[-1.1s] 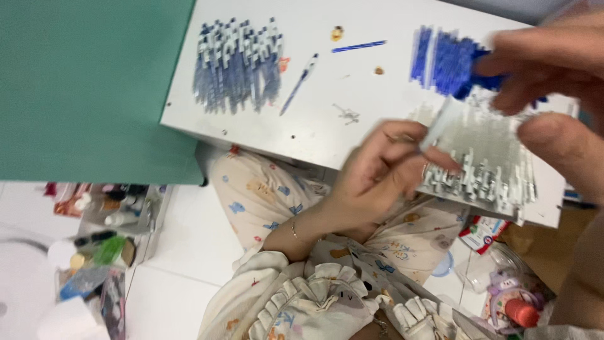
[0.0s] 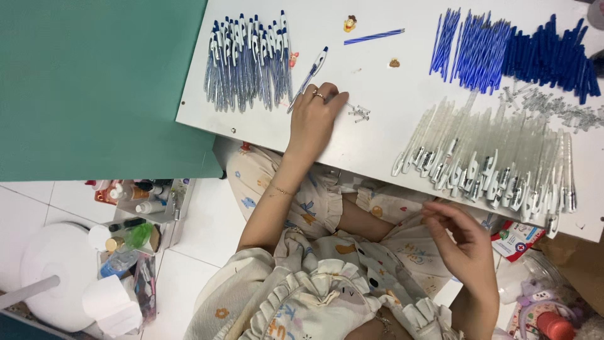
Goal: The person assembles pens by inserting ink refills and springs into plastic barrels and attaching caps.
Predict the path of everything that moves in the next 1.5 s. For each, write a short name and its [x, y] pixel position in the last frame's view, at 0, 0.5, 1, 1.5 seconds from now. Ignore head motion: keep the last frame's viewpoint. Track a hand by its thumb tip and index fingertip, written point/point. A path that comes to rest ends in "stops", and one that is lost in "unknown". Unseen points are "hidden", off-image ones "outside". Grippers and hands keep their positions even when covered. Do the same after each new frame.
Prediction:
blue ink refill: [374, 38] [374, 38] [384, 34] [374, 50]
left hand: [327, 107]/[343, 97] [393, 150]/[397, 151] [374, 46]/[381, 35] [352, 45]/[361, 39]
right hand: [431, 221]/[425, 207] [406, 188]/[420, 164] [447, 193]/[451, 189] [441, 200]/[449, 197]

